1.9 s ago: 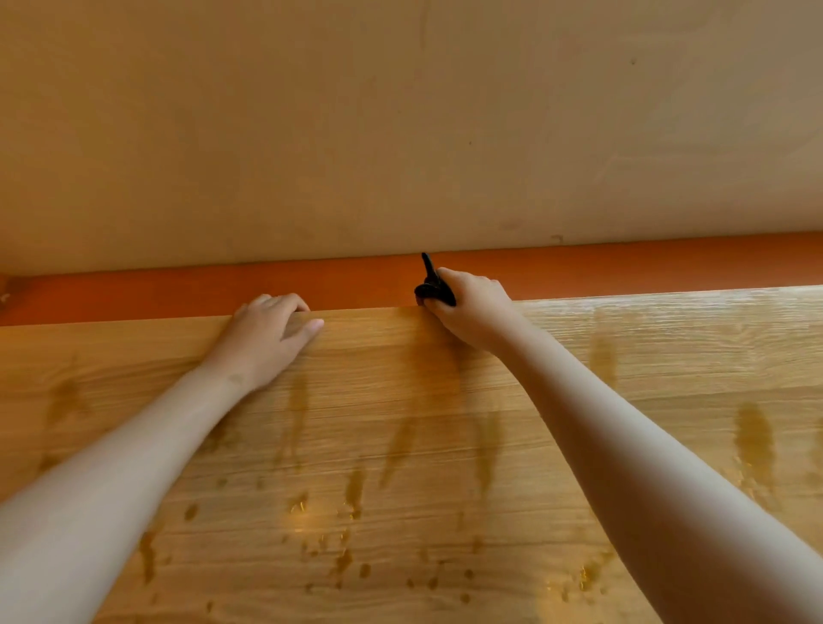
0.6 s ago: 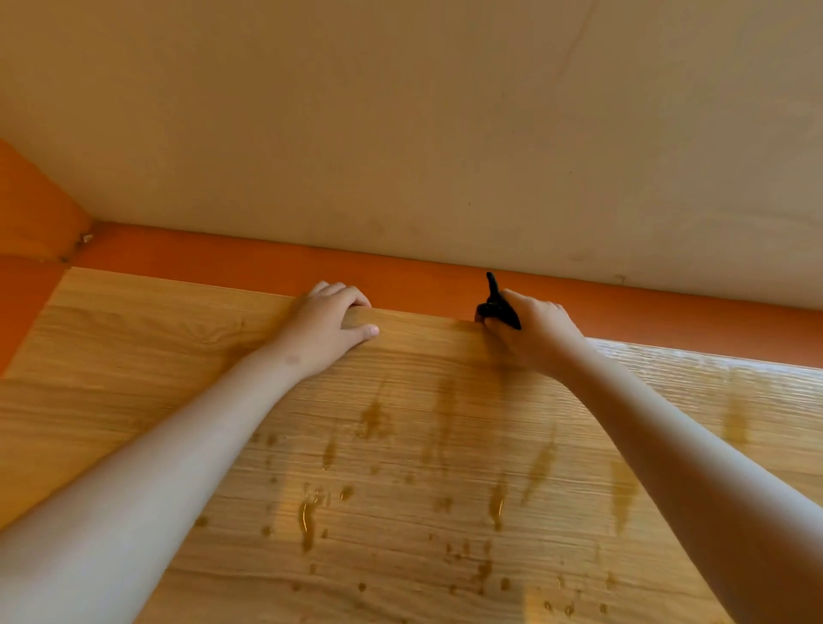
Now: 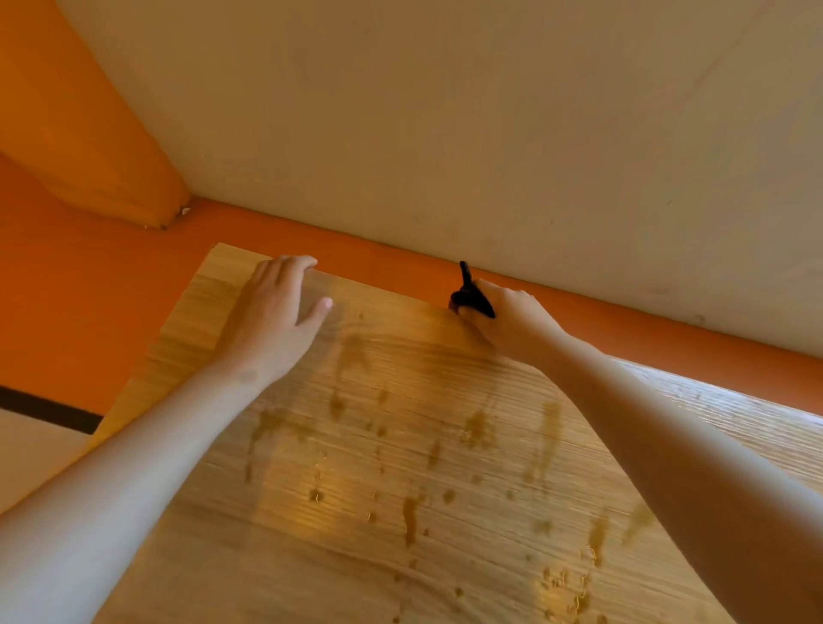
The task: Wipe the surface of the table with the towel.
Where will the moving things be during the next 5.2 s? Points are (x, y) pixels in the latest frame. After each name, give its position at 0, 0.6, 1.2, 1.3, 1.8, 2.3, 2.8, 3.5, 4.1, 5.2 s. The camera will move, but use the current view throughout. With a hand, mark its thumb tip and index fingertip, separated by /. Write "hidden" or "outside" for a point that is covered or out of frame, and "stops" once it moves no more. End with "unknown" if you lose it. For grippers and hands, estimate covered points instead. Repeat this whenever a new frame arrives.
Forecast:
purple and black towel: (471, 297) (324, 255) (291, 241) (256, 231) (299, 242) (496, 353) outside (214, 509) (92, 427) (227, 237)
left hand: (329, 295)/(313, 254) (263, 317)/(259, 288) (265, 312)/(261, 286) (264, 311)/(260, 288) (267, 311)/(264, 284) (303, 314)/(301, 287) outside (90, 560)/(92, 511) (95, 441)/(108, 402) (111, 406)/(116, 452)
right hand: (462, 306)/(464, 297) (315, 260)/(317, 262) (278, 252)/(279, 250) (245, 242)/(249, 245) (289, 256)/(288, 254) (495, 323)/(485, 345) outside (208, 499)/(214, 477) (74, 446)/(116, 414) (222, 233)/(226, 232)

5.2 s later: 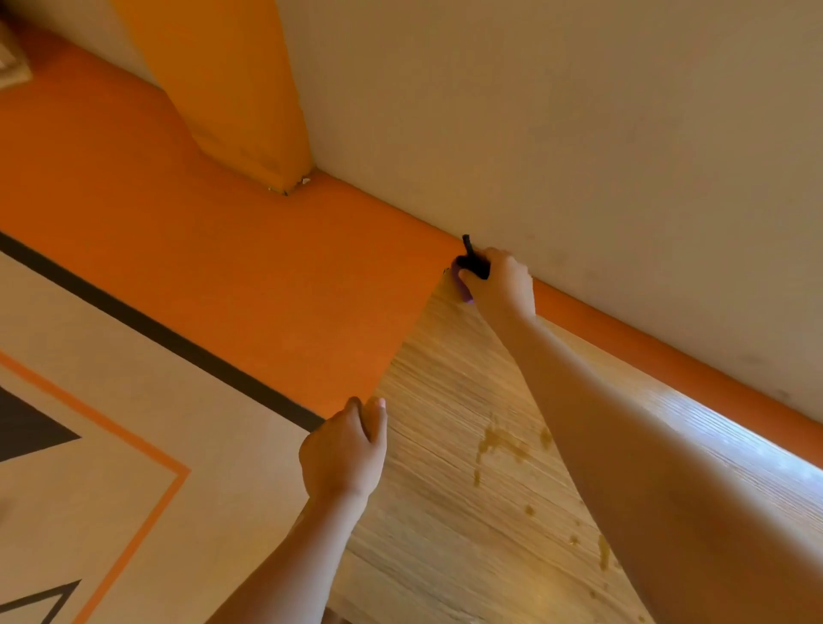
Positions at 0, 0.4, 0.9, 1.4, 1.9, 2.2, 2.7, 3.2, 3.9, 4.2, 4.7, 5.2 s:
purple and black towel: (468, 270) (482, 284) (505, 319) (519, 310) (520, 312) (494, 300) (541, 301) (524, 350) (585, 353) (528, 400) (584, 359) (433, 537)
right hand: (467, 267)/(466, 265) (483, 284)/(482, 272) (500, 320)/(497, 305) (523, 309)/(511, 272) (514, 306)/(507, 285) (480, 301)/(490, 282) (531, 298)/(538, 286) (512, 357)/(514, 335) (578, 353)/(579, 338) (516, 406)/(520, 381) (575, 364)/(579, 344) (428, 549)/(417, 522)

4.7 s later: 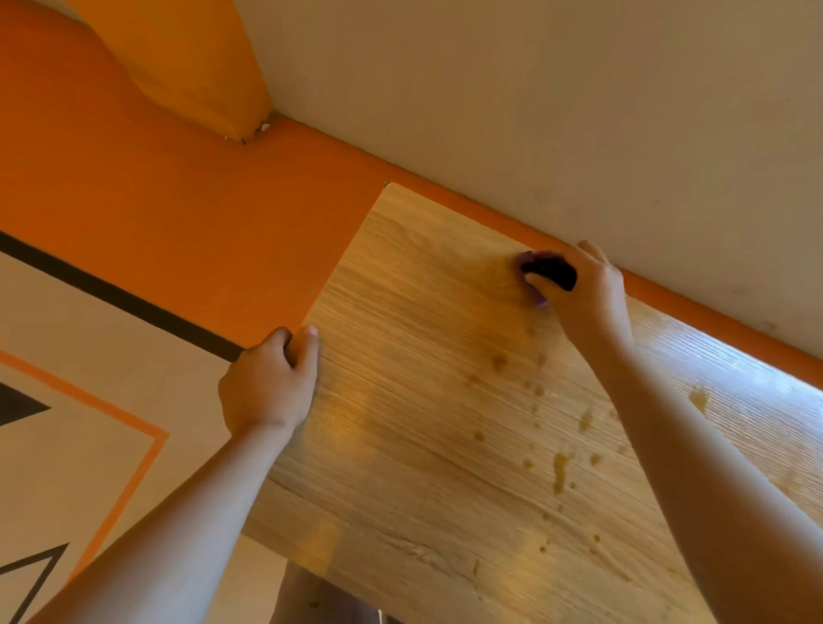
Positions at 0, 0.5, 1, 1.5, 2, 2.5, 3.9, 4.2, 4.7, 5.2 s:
purple and black towel: (545, 273) (372, 466) (367, 381) (398, 266) (344, 281) (366, 261) (283, 416) (236, 521) (301, 505) (436, 477)
left hand: (307, 326)/(299, 368) (306, 325)/(299, 364) (305, 328)/(293, 367) (252, 421)/(252, 453) (248, 420)/(251, 458) (247, 419)/(258, 447) (181, 511)/(211, 497) (190, 449)/(221, 447) (255, 423)/(252, 431) (257, 424)/(251, 438)
right hand: (535, 278)/(540, 256) (365, 478)/(355, 451) (349, 385)/(346, 361) (385, 266)/(400, 251) (330, 281)/(338, 277) (358, 264)/(363, 251) (271, 419)/(285, 396) (217, 532)/(232, 500) (284, 512)/(303, 486) (418, 477)/(439, 459)

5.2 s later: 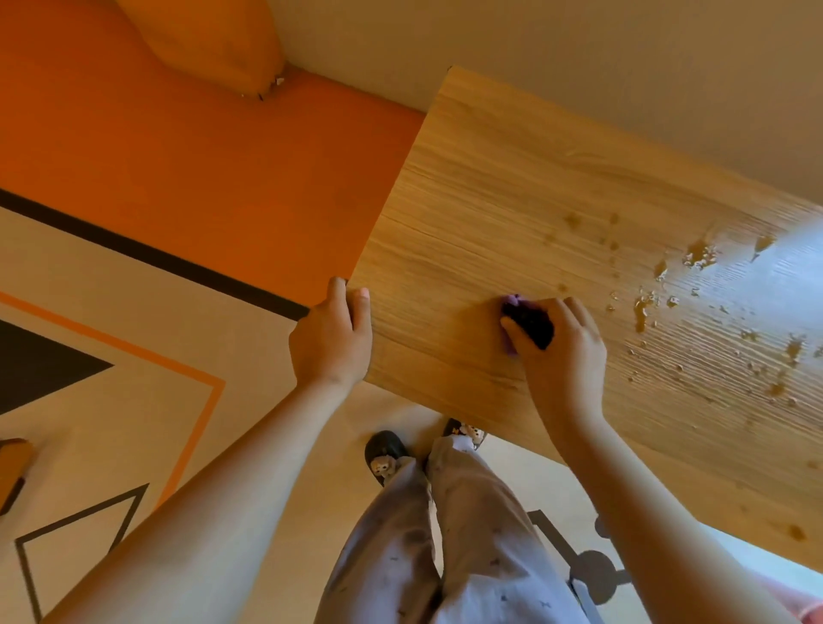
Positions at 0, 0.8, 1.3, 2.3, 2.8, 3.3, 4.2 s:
purple and black towel: (526, 320) (545, 426) (657, 434) (497, 326) (704, 378) (513, 277) (512, 246)
left hand: (359, 286)/(352, 303) (358, 284)/(343, 295) (387, 284)/(365, 239) (446, 287)/(435, 236) stops
right hand: (510, 321)/(526, 306) (529, 434)/(554, 424) (641, 429)/(663, 433) (488, 322)/(505, 327) (693, 371)/(708, 380) (505, 273)/(523, 276) (504, 243)/(521, 241)

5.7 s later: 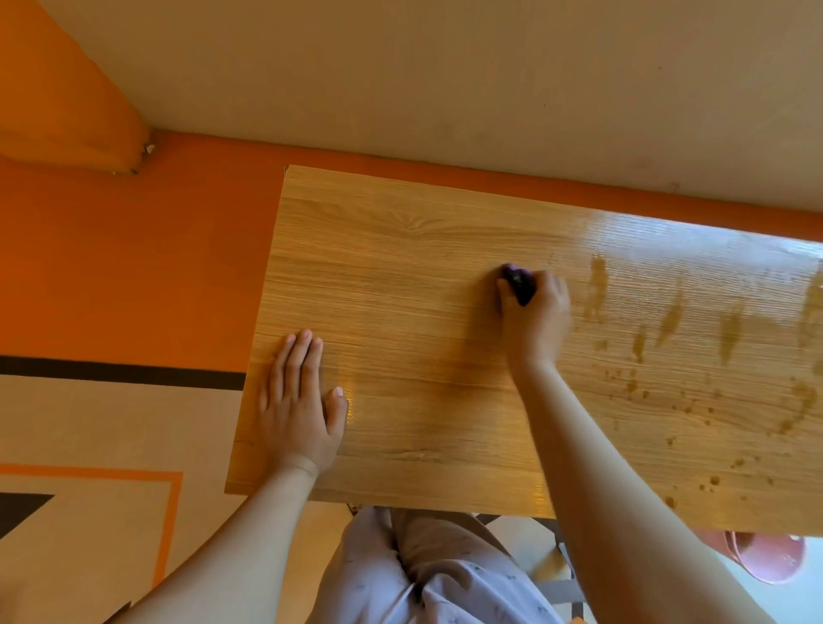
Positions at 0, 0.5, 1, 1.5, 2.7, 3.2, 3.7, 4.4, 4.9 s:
purple and black towel: (517, 283) (504, 234) (480, 235) (492, 193) (585, 230) (607, 253) (598, 330) (575, 492) (623, 391)
left hand: (334, 384)/(313, 339) (334, 383)/(313, 340) (333, 384)/(313, 338) (333, 384)/(314, 339) (447, 342)/(428, 309) stops
right hand: (505, 281)/(521, 280) (491, 232)/(508, 232) (471, 232)/(487, 231) (485, 184)/(501, 186) (576, 229)/(588, 222) (600, 259)/(600, 239) (593, 340)/(588, 315) (561, 498)/(561, 469) (608, 391)/(617, 376)

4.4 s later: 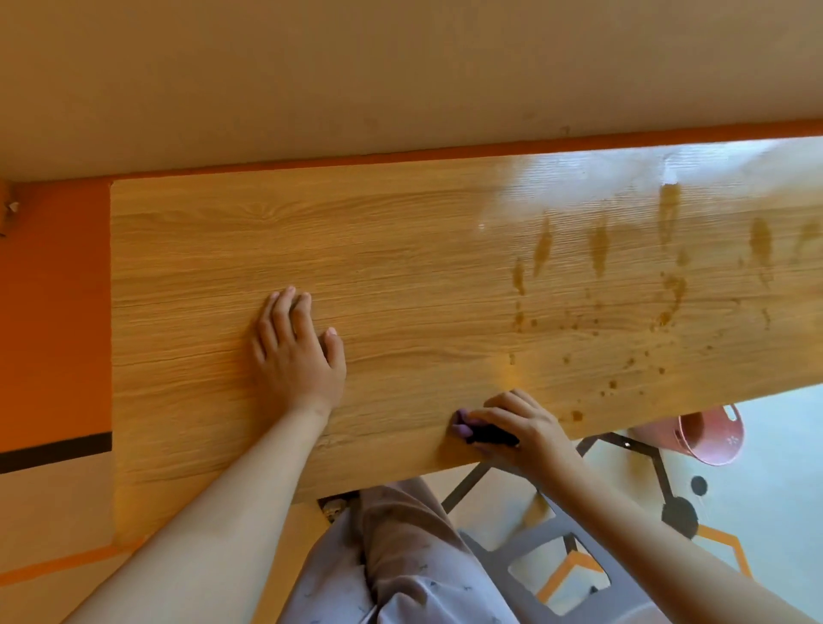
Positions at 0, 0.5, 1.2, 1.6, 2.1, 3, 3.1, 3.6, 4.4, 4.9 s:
purple and black towel: (484, 431) (508, 323) (590, 428) (539, 426) (610, 388) (650, 353) (681, 359) (483, 331) (465, 294) (611, 288)
right hand: (472, 441)/(466, 413) (493, 327)/(499, 311) (575, 426)/(585, 415) (520, 431)/(529, 414) (596, 386)/(607, 374) (635, 350)/(646, 347) (663, 354)/(676, 354) (472, 333)/(485, 327) (454, 296)/(472, 294) (599, 289)/(617, 287)

